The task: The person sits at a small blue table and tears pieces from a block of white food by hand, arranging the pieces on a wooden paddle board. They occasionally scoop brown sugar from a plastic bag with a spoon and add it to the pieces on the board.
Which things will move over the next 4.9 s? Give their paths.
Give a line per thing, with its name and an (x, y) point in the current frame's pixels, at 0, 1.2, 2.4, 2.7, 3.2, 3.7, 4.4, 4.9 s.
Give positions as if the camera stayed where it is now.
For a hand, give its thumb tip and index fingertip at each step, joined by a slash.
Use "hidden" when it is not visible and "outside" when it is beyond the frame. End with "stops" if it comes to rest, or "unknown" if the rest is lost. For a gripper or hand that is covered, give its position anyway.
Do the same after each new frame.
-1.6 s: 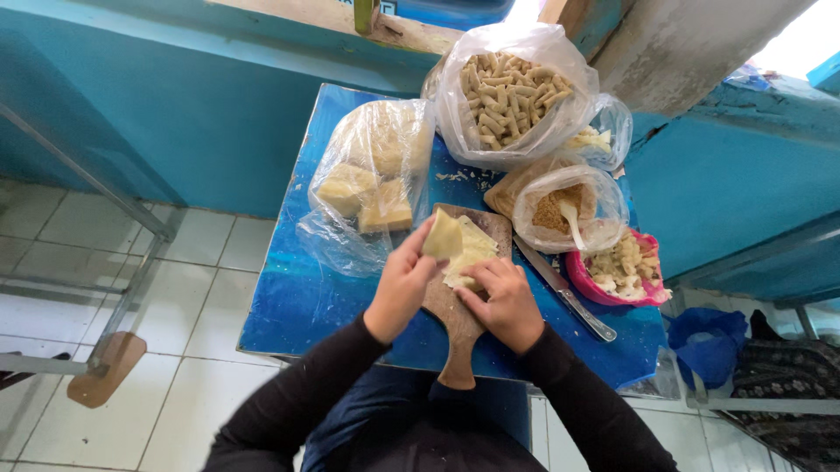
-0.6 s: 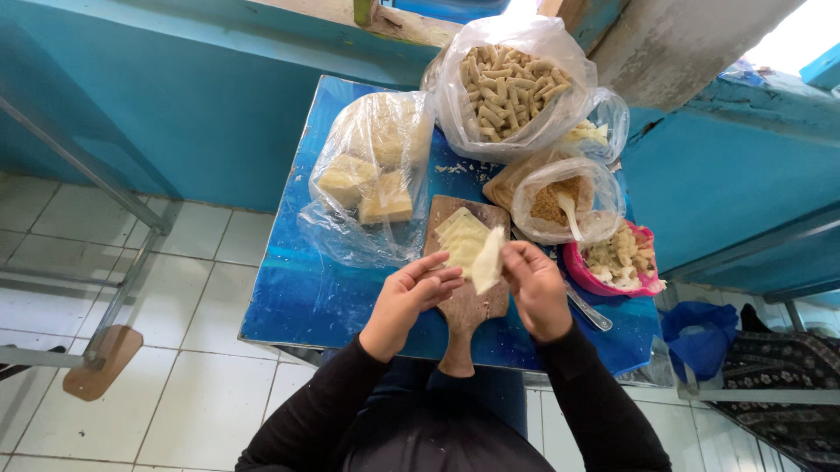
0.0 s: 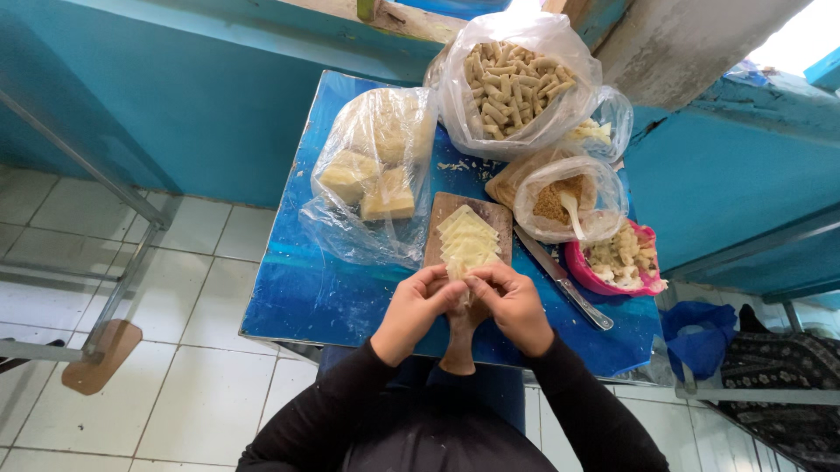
thin pale yellow pastry sheet: (458, 277) (421, 269) (458, 290) (465, 287) (459, 304) (436, 286) (424, 279) (432, 282)
left hand: (452, 281)/(458, 269) (407, 271)/(414, 262) (455, 302)/(450, 294) (446, 298)/(442, 293) (452, 300)/(449, 284) (412, 271)/(430, 273) (401, 269)/(417, 265) (410, 273)/(425, 268)
right hand: (475, 283)/(472, 280) (473, 292)/(473, 280) (469, 299)/(465, 296) (492, 283)/(483, 282) (467, 302)/(462, 294) (486, 293)/(480, 293) (468, 288)/(466, 275) (461, 299)/(457, 282)

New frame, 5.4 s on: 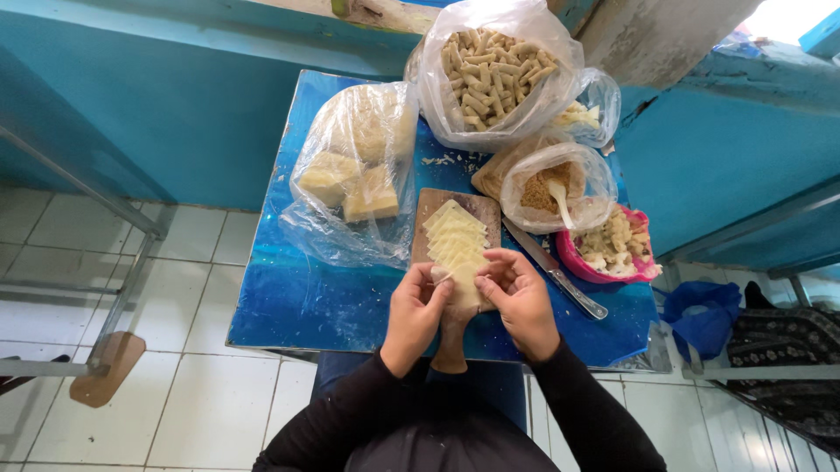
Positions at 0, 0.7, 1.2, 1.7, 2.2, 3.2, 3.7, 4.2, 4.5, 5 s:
left hand: (451, 282)/(446, 272) (456, 290)/(440, 264) (477, 353)/(465, 281) (454, 344)/(452, 276) (466, 336)/(446, 269) (469, 296)/(458, 230) (462, 289)/(447, 223) (438, 289)/(429, 239) stops
right hand: (478, 280)/(483, 253) (474, 272)/(479, 244) (571, 287)/(601, 237) (572, 295)/(608, 260) (590, 299)/(618, 257) (594, 300)/(611, 263) (558, 293)/(564, 256) (487, 302)/(451, 278) (501, 303)/(479, 282) (511, 273)/(469, 248)

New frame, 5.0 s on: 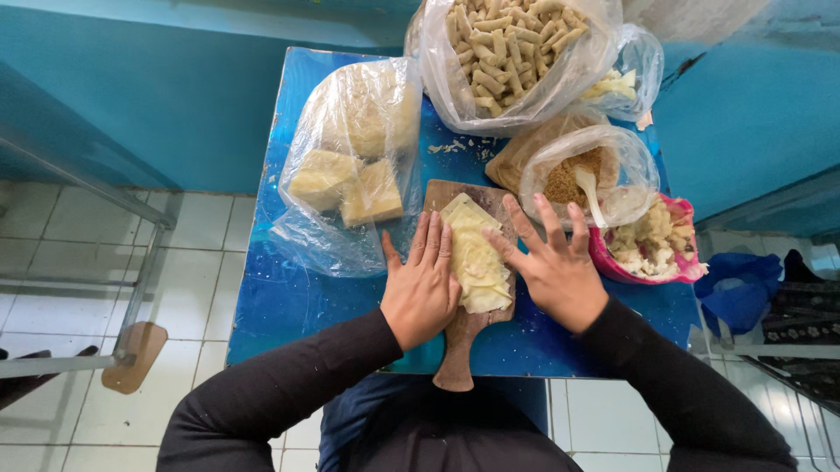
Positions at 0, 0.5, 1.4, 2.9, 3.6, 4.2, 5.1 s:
left hand: (454, 277)/(444, 225) (474, 295)/(442, 226) (479, 290)/(446, 222) (479, 304)/(440, 221) (477, 305)/(439, 219) (480, 302)/(442, 217) (478, 298)/(442, 212)
right hand: (528, 253)/(483, 229) (506, 253)/(454, 247) (501, 201)/(471, 179) (505, 300)/(476, 266) (535, 292)/(497, 271) (542, 263)/(512, 233) (528, 320)/(497, 276)

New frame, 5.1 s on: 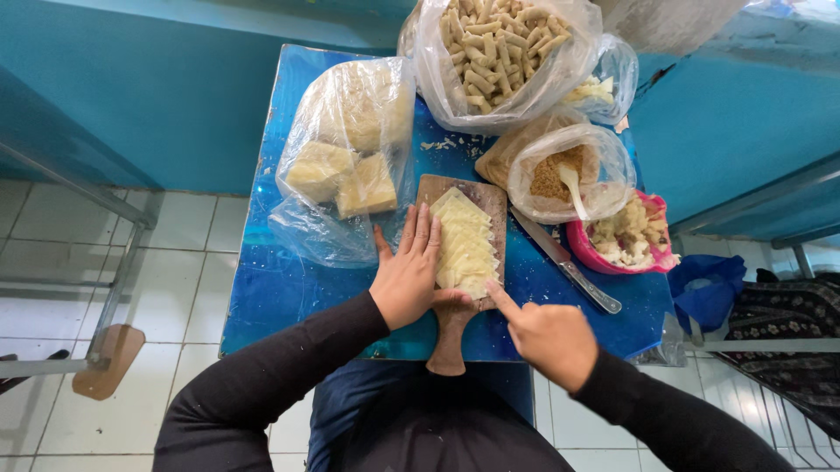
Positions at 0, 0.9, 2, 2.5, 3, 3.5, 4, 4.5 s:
white plastic spoon: (574, 187) (568, 179) (586, 155) (584, 159) (499, 252) (486, 273) (566, 158) (564, 167)
left hand: (466, 300)/(431, 216) (460, 290)/(425, 209) (439, 273)/(430, 261) (435, 268)/(428, 263) (431, 268)/(428, 265) (446, 270)/(433, 266) (444, 266)/(436, 263) (450, 266)/(450, 264)
right hand: (514, 321)/(485, 279) (570, 209)/(578, 183) (618, 141)/(611, 146) (626, 152)/(617, 155) (539, 249)/(532, 244) (524, 304)/(508, 289) (580, 180)/(590, 152) (486, 276)/(492, 272)

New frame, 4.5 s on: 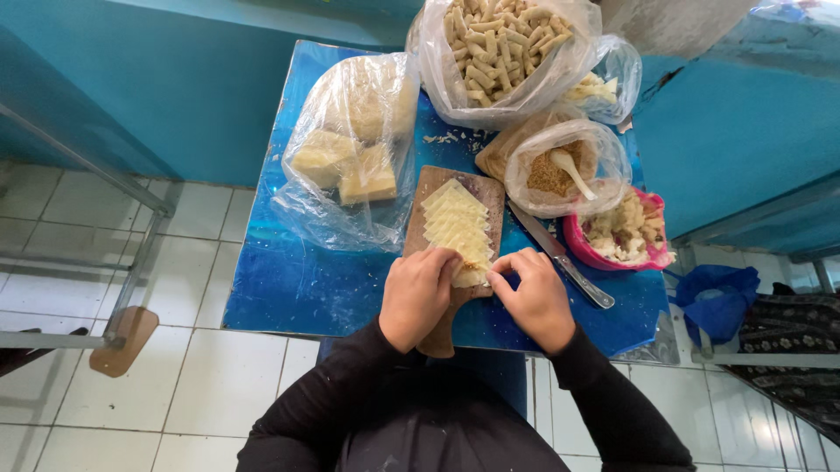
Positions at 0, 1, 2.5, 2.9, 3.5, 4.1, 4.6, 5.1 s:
thin pale yellow pastry sheet: (470, 273) (468, 273) (468, 257) (469, 249) (466, 242) (475, 231) hidden hidden
left hand: (455, 264)/(455, 262) (466, 279)/(465, 267) (458, 257)/(458, 253) (456, 249)/(462, 247) (457, 244)/(456, 243) (469, 246)/(480, 222) (528, 166)/(543, 138) (484, 215)/(488, 186)
right hand: (491, 276)/(497, 272) (478, 273)/(480, 258) (476, 256)/(475, 253) (478, 252)/(475, 247) (481, 257)/(467, 244) (483, 241)/(473, 236) (582, 190)/(595, 176) (567, 176)/(569, 159)

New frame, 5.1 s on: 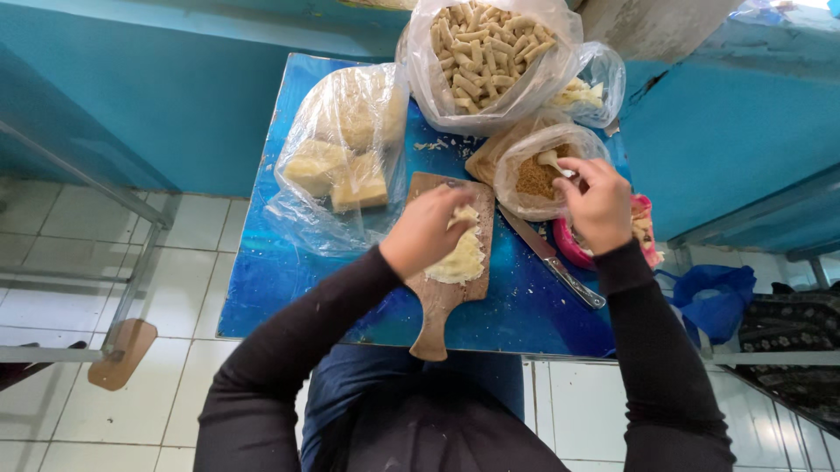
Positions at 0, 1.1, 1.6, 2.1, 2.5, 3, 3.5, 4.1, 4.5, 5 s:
white plastic spoon: (556, 164) (528, 216) (471, 268) (576, 159) (555, 177) stops
thin pale yellow pastry sheet: (454, 266) (454, 266) (454, 266) (454, 266) (460, 267) (458, 264) (458, 267) (459, 259) (458, 256) (458, 248)
left hand: (478, 220)/(481, 192) (433, 258)/(426, 257) (435, 267)/(427, 259) (443, 267)/(442, 265) (451, 263)/(453, 248) (450, 268)/(459, 251) (453, 276)/(455, 265) (453, 255)/(449, 246) (449, 260)/(449, 254) (448, 254)/(454, 249)
right hand: (560, 180)/(561, 164) (578, 203)/(568, 206) (501, 287)/(488, 278) (589, 177)/(597, 155) (480, 271)/(490, 264) (476, 260)/(479, 252) (474, 278)/(466, 265) (468, 258)/(475, 256) (469, 270)/(465, 256) (473, 251)/(472, 246)

